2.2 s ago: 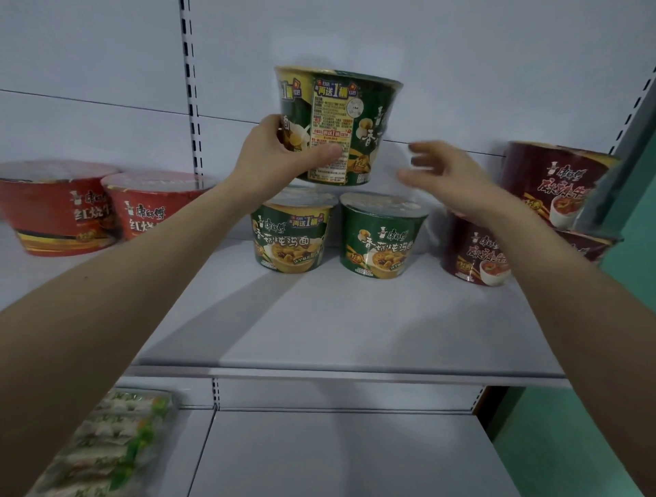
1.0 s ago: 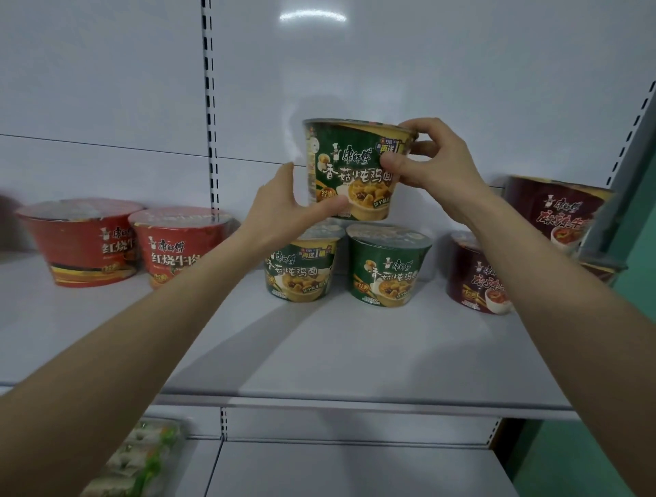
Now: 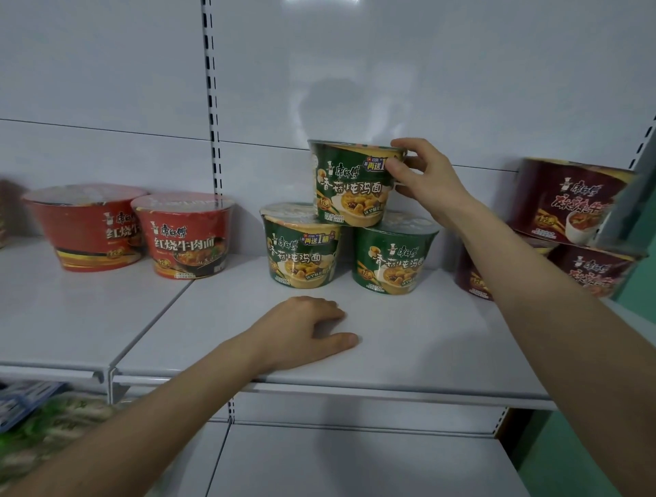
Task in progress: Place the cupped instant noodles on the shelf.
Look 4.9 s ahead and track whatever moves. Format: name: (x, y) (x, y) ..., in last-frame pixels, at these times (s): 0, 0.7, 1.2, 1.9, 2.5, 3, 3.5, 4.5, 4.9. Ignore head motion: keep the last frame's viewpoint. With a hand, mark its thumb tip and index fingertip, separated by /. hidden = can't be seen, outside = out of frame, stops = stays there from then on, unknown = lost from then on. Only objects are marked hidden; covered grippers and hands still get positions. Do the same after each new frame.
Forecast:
red braised beef noodle cup: (89, 229) (89, 229) (89, 229) (89, 230) (92, 232) (108, 229) stops
left hand: (358, 335)/(352, 306) (367, 338)/(351, 314) (286, 313)/(269, 313) (111, 212)/(100, 187) (86, 217)/(95, 192) (75, 217)/(90, 192) (82, 298)/(66, 306) (82, 294)/(79, 294) (74, 289)/(44, 304)
right hand: (390, 158)/(392, 142) (408, 142)/(412, 132) (255, 137)/(257, 129) (162, 205)/(182, 184) (169, 224)/(176, 198) (162, 215)/(174, 190) (150, 226)/(169, 199) (165, 218)/(172, 201) (127, 176)/(143, 169)

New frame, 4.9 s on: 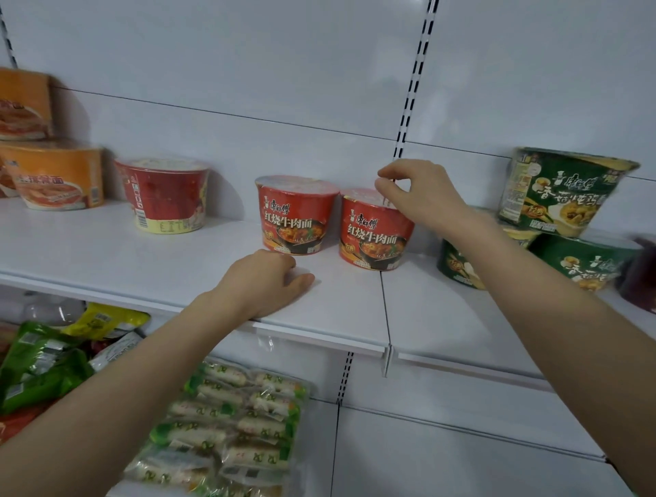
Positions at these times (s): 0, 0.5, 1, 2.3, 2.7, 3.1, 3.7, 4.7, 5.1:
orange noodle cup: (23, 105) (23, 105) (23, 105) (23, 105) (23, 105) (23, 105) (49, 112) (82, 102) (80, 101)
left hand: (314, 271)/(283, 281) (208, 246)/(195, 238) (86, 243)/(76, 243) (92, 248)/(100, 246) (91, 247)/(101, 244) outside/(17, 241) outside outside outside
right hand: (378, 174)/(376, 168) (227, 121)/(229, 125) (113, 160)/(148, 151) (169, 182)/(172, 169) (164, 180)/(173, 158) (52, 148)/(66, 145) outside outside outside

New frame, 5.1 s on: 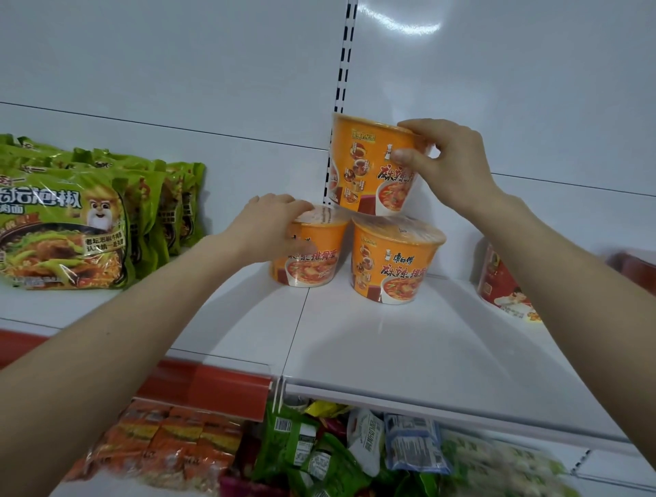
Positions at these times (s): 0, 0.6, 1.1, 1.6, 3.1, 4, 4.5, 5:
orange noodle cup: (374, 166) (371, 167) (370, 169) (341, 158) (340, 168) (369, 160) (369, 163) (357, 183)
left hand: (311, 241)/(310, 206) (286, 228)/(300, 213) (343, 221)/(305, 177) (353, 173)/(309, 146) (352, 180)/(310, 155) (376, 184)/(332, 162) (343, 203)/(315, 183) (347, 334)/(346, 310)
right hand: (395, 145)/(398, 122) (393, 145)/(394, 121) (392, 146)/(393, 121) (433, 182)/(418, 160) (395, 244)/(395, 228) (402, 116)/(405, 124) (398, 139)/(408, 120) (377, 161)/(391, 137)

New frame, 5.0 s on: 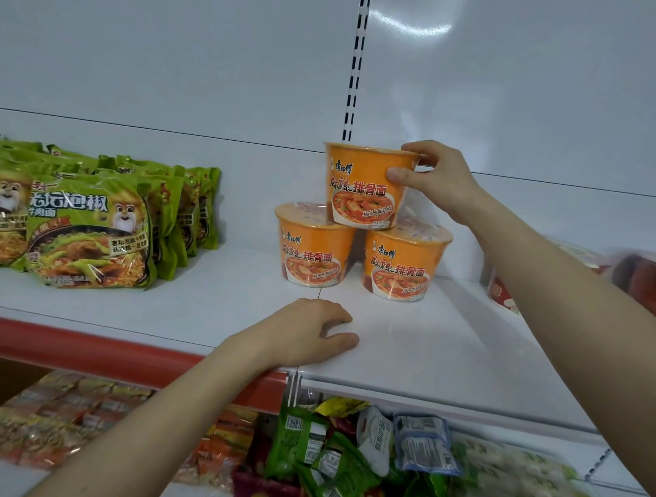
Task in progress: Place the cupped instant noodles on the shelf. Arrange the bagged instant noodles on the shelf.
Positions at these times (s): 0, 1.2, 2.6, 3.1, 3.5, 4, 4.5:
green instant noodle bag: (12, 217) (12, 217) (12, 217) (12, 217) outside (22, 204) (65, 209)
left hand: (359, 332)/(357, 309) outside/(193, 430) outside outside outside outside outside
right hand: (388, 165)/(401, 142) (267, 275)/(279, 258) outside outside outside outside (18, 286)/(19, 224)

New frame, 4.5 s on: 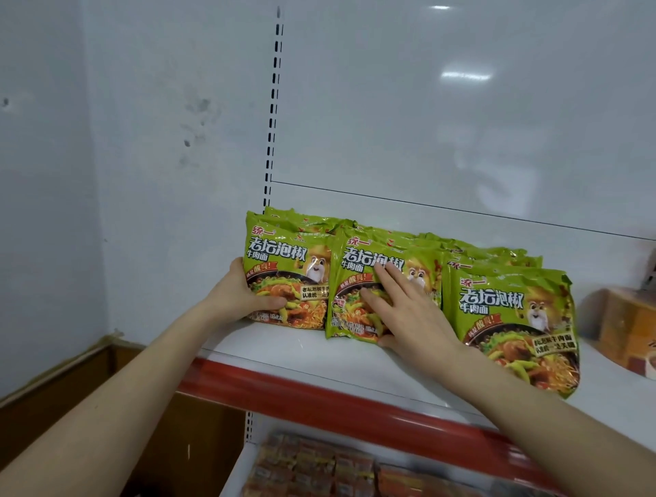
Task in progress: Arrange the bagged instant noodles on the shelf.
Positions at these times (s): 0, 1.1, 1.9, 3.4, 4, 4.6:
green instant noodle bag: (512, 328) (511, 320) (495, 313) (514, 314) stops
left hand: (290, 307)/(259, 270) (452, 350)/(430, 273) (465, 349)/(437, 262) (402, 334)/(400, 267) (395, 331)/(392, 272) (296, 286)/(261, 242)
right hand: (393, 377)/(375, 308) (482, 348)/(488, 294) (503, 330)/(526, 279) (476, 351)/(463, 289) (471, 348)/(462, 287) (376, 341)/(363, 276)

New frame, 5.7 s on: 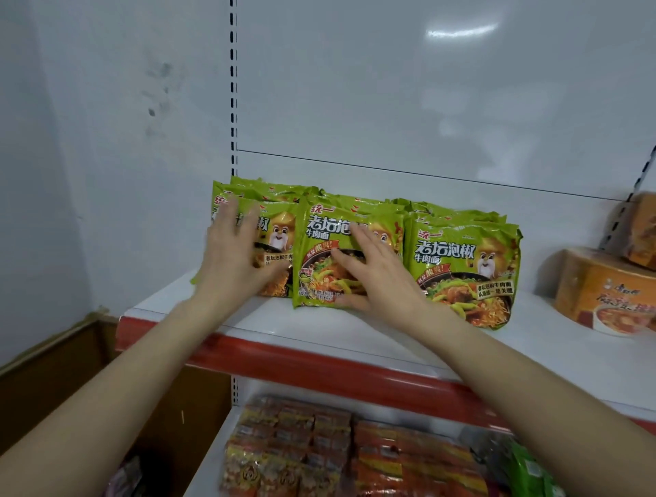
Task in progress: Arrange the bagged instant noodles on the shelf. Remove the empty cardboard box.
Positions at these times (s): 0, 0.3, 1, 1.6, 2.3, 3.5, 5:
green instant noodle bag: (461, 272) (463, 271) (461, 271) (456, 272) (468, 284) hidden hidden
left hand: (286, 267)/(255, 207) (355, 297)/(374, 238) (415, 300)/(397, 225) (408, 291)/(401, 230) (349, 363)/(319, 373) unknown
right hand: (333, 294)/(328, 241) (439, 330)/(433, 268) (449, 278)/(506, 225) (444, 279)/(502, 232) (365, 279)/(363, 270) outside outside

